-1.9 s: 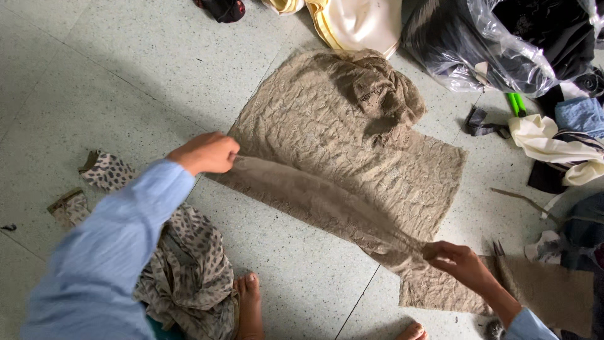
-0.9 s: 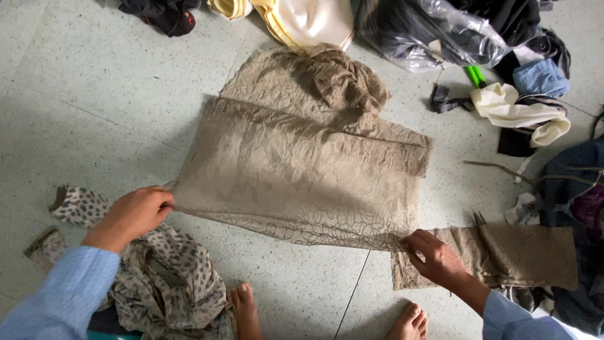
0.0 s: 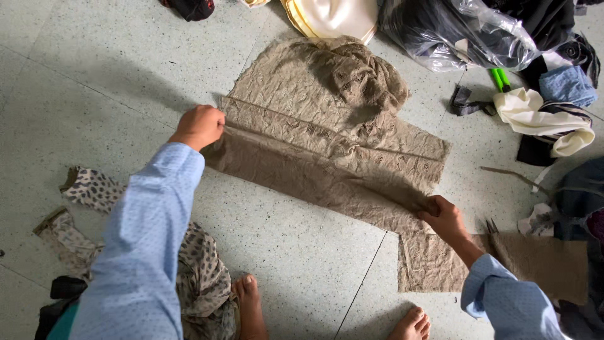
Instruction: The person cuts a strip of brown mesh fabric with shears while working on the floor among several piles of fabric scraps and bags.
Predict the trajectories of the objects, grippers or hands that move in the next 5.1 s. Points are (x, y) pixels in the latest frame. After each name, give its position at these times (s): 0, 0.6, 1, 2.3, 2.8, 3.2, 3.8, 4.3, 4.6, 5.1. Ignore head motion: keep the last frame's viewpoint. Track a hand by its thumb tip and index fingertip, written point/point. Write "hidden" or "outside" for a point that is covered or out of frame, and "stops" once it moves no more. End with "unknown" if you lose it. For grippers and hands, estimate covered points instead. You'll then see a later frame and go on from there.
large brown mesh fabric: (326, 142) (323, 137) (325, 136) (345, 130) (339, 129) (334, 128) stops
left hand: (221, 125)/(221, 130) (237, 148)/(239, 139) (248, 178)/(253, 166) (276, 177)/(277, 147) (277, 108)/(269, 86) (275, 152)/(275, 122) (299, 171)/(308, 144) (248, 129)/(239, 101) (261, 125)/(259, 98) (277, 115)/(278, 89)
right hand: (419, 215)/(426, 202) (428, 198)/(433, 191) (433, 187)/(436, 185) (370, 193)/(381, 167) (356, 202)/(369, 176) (371, 189)/(389, 165) (364, 182)/(384, 161) (389, 195)/(412, 176) (389, 189)/(415, 169) (391, 182)/(420, 165)

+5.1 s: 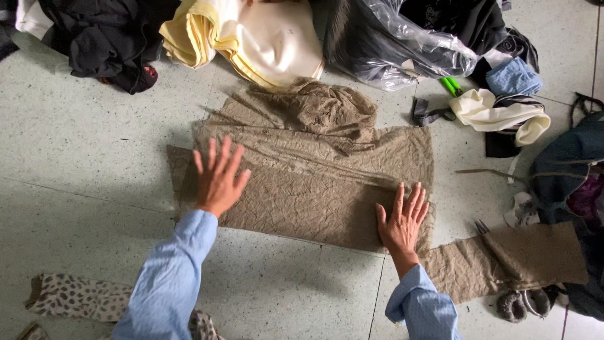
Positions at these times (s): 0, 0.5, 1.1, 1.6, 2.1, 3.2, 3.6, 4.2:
brown mesh fabric strip: (495, 262) (495, 262) (495, 262) (495, 262) (495, 266) (479, 263) (486, 265) (523, 264)
large dark metal shears: (505, 269) (505, 269) (505, 269) (488, 269) (502, 295) (546, 326) stops
left hand: (248, 169)/(242, 143) (266, 203)/(267, 172) (327, 226)/(335, 214) (390, 289)/(379, 275) (391, 284)/(388, 280) (398, 286)/(399, 274) (400, 288)/(407, 289) (442, 298)/(453, 299)
right hand: (377, 207)/(401, 184) (411, 193)/(438, 174) (529, 302)/(546, 283) (490, 306)/(508, 296) (486, 325)/(501, 321) (476, 258)/(481, 256) (513, 260)/(512, 257) (592, 277)/(601, 268)

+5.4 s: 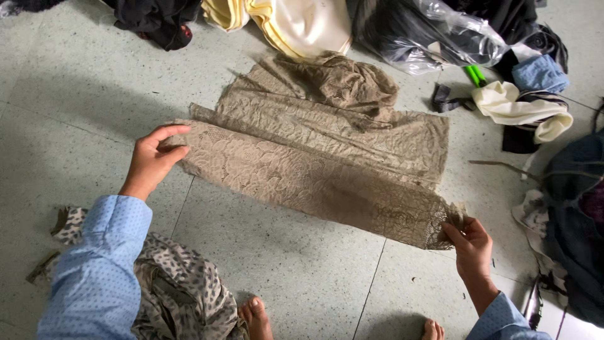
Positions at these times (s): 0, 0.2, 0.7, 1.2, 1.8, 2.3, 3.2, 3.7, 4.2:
brown mesh fabric strip: (316, 184) (314, 185) (320, 185) (324, 182) (324, 183) (324, 185) (298, 180) stops
left hand: (186, 149)/(189, 132) (187, 147)/(190, 130) (196, 152)/(201, 130) (195, 151)/(197, 126) (199, 156)/(205, 127) (197, 155)/(198, 121) (247, 158)/(243, 131) stops
right hand: (444, 226)/(451, 221) (439, 224)/(447, 221) (435, 222)/(444, 216) (441, 224)/(450, 215) (432, 219)/(441, 217) (436, 218)/(445, 218) (428, 220)/(441, 218) (432, 221)/(442, 215) (426, 224)/(439, 216)

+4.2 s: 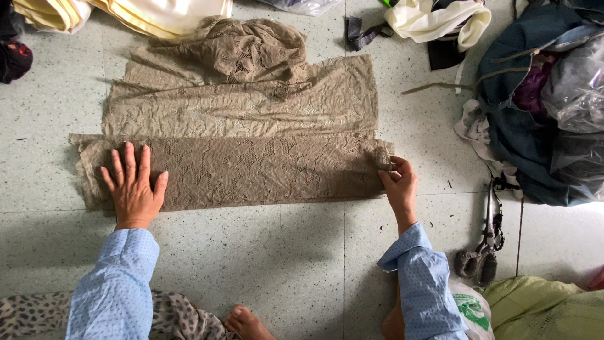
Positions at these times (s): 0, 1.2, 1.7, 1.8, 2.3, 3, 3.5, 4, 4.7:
brown mesh fabric strip: (236, 171) (235, 169) (230, 170) (230, 170) (238, 170) (240, 170) (252, 164) (264, 166) (255, 171)
left hand: (167, 175)/(146, 148) (166, 173)/(145, 146) (165, 173)/(145, 147) (165, 173)/(146, 147) (169, 173)/(148, 147) (209, 201)/(211, 189) (212, 201)/(212, 194) (82, 204)/(72, 211) (97, 193)/(93, 197)
right hand: (380, 172)/(389, 159) (390, 144)/(392, 144) (382, 175)/(388, 175) (383, 174)/(388, 177) (386, 176)/(390, 174) (388, 177)/(393, 174) stops

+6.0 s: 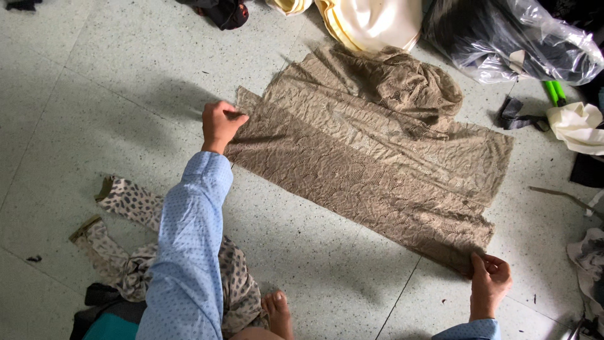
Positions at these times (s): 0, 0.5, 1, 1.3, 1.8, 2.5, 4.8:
brown mesh fabric strip: (354, 184) (354, 182) (350, 180) (354, 180) (341, 176) (333, 175) (333, 177)
left hand: (247, 118)/(235, 113) (252, 120)/(245, 115) (249, 116)/(238, 113) (247, 111)/(241, 104) (327, 182)/(336, 158) (326, 185)/(333, 157) (425, 239)/(427, 210)
right hand: (475, 254)/(484, 257) (475, 257)/(483, 260) (476, 256)/(484, 260) (476, 254)/(485, 259) (435, 233)/(452, 222) (475, 235)/(498, 239) unknown

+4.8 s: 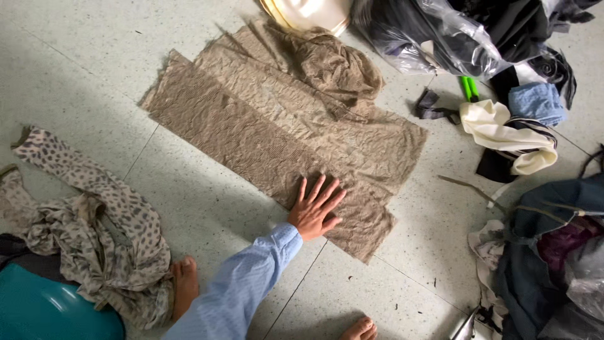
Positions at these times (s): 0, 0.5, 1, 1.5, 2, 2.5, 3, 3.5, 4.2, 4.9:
large dark metal shears: (464, 327) (464, 327) (451, 304) (426, 227) (414, 223) (402, 204) (388, 206) (361, 196) (333, 180) (374, 194)
left hand: (341, 218)/(346, 191) (325, 204)/(323, 175) (352, 245)/(362, 220) (350, 246)/(363, 223) (351, 246)/(363, 223) (350, 245)/(363, 222) (352, 245)/(364, 223) (352, 246)/(364, 223) (354, 246)/(364, 222) (355, 241)/(362, 213)

